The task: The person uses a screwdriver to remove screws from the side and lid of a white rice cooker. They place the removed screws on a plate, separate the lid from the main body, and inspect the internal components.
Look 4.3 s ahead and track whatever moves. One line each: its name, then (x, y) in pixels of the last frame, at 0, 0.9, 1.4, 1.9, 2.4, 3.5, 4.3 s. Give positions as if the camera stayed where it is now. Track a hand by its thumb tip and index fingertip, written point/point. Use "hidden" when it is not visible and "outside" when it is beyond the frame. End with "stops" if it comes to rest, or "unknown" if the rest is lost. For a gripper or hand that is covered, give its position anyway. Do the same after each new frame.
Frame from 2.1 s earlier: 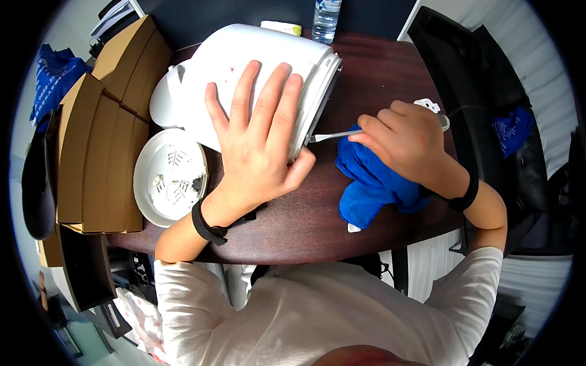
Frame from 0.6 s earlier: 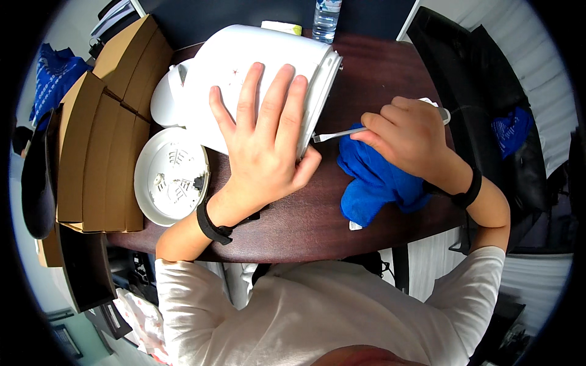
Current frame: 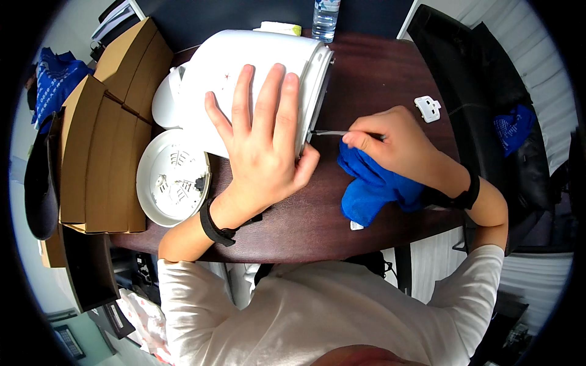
flathead screwdriver with gray handle: (344, 134) (355, 123) (343, 123) (352, 130) (353, 127) (332, 139) (350, 126)
right hand: (343, 141)/(355, 143) (354, 131)/(374, 123) (341, 133)/(361, 125) (349, 140)/(372, 132) (350, 136)/(376, 131) (330, 150)/(355, 169) (345, 136)/(372, 129)

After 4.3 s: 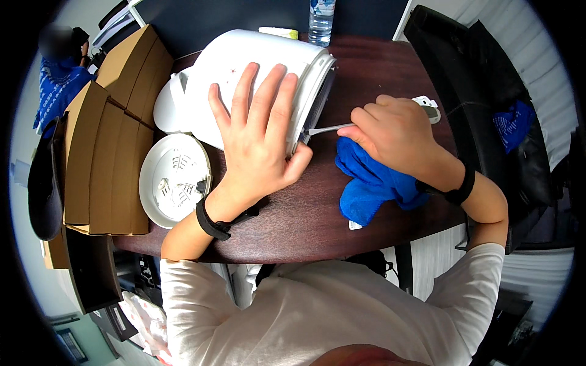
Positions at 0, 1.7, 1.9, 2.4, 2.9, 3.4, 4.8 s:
flathead screwdriver with gray handle: (345, 126) (327, 132) (323, 139) (343, 127) (342, 127) (336, 118) (326, 129)
right hand: (340, 136)/(367, 129) (326, 141)/(345, 145) (324, 148)/(344, 162) (337, 135)/(364, 129) (336, 136)/(362, 129) (336, 127)/(358, 117) (325, 134)/(345, 138)

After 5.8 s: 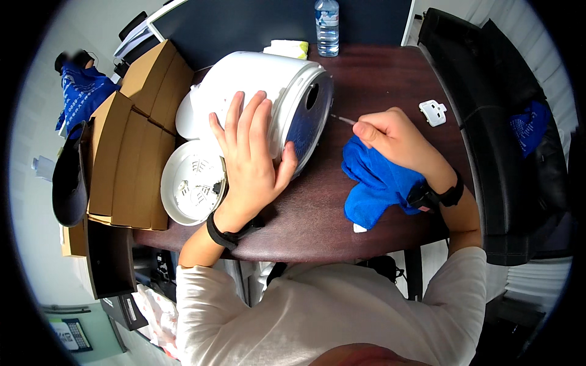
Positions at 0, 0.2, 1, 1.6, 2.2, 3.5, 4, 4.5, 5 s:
white rice cooker body: (262, 110) (262, 112) (265, 112) (277, 108) (269, 116) (266, 126) stops
flathead screwdriver with gray handle: (353, 123) (361, 104) (362, 82) (362, 91) (348, 126) (417, 64) (410, 73) stops
left hand: (284, 144)/(267, 99) (282, 150)/(262, 101) (288, 121)/(279, 70) (294, 142)/(280, 96) (301, 157)/(291, 87) unknown
right hand: (350, 126)/(365, 139) (358, 108)/(375, 129) (363, 88)/(381, 106) (363, 98)/(380, 110) (350, 131)/(372, 135) (415, 67)/(415, 104) (410, 78)/(410, 112) stops

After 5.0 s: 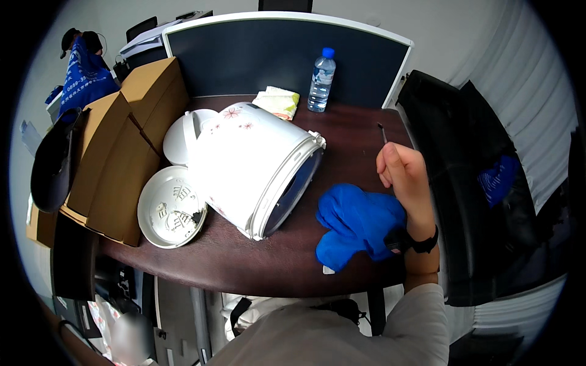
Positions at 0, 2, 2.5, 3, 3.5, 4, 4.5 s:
white rice cooker body: (255, 168) (255, 168) (255, 168) (255, 168) (252, 167) (267, 147) (268, 144)
flathead screwdriver with gray handle: (385, 140) (387, 139) (377, 143) (373, 146) (372, 147) (378, 139) (367, 144)
right hand: (384, 144)/(382, 173) (383, 140)/(380, 167) (374, 146)/(375, 174) (371, 151)/(375, 176) (369, 152)/(375, 174) (374, 143)/(379, 166) (362, 148)/(372, 168)

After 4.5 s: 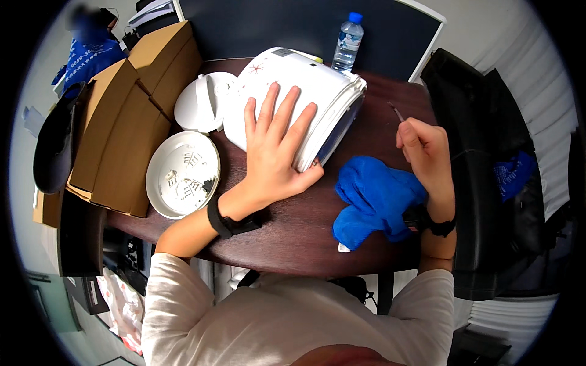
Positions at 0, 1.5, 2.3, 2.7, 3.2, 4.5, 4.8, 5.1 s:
white rice cooker body: (293, 108) (293, 98) (303, 118) (304, 125) (303, 127) (306, 137) stops
flathead screwdriver with gray handle: (402, 119) (348, 152) (356, 187) (359, 197) (367, 202) (358, 208) (350, 211) (347, 217)
left hand: (309, 159)/(314, 105) (317, 148)/(320, 86) (330, 183)/(332, 107) (342, 193)/(334, 115) (341, 192)/(336, 114) (335, 190)/(334, 117) (332, 192)/(334, 119) unknown
right hand: (397, 123)/(404, 146) (343, 157)/(364, 159) (350, 194)/(373, 193) (353, 202)/(377, 201) (360, 210)/(383, 210) (353, 215)/(375, 227) (349, 215)/(367, 240) (350, 215)/(364, 253)

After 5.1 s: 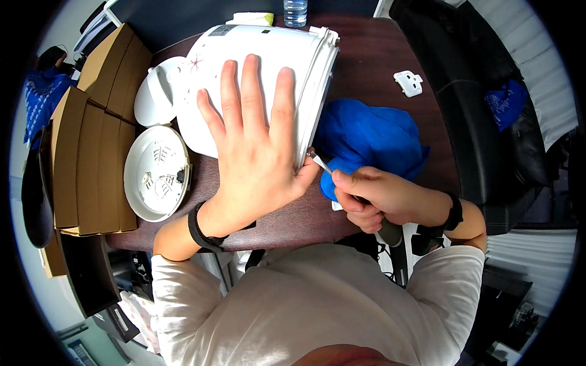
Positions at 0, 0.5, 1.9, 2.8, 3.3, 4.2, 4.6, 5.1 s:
flathead screwdriver with gray handle: (331, 172) (337, 172) (351, 157) (353, 153) (344, 157) (355, 149) stops
right hand: (333, 169)/(360, 210) (338, 174)/(361, 209) (343, 166)/(372, 163) (348, 163)/(379, 156) (337, 169)/(367, 170) (347, 162)/(375, 157) (348, 160)/(379, 151) (350, 161)/(380, 154)

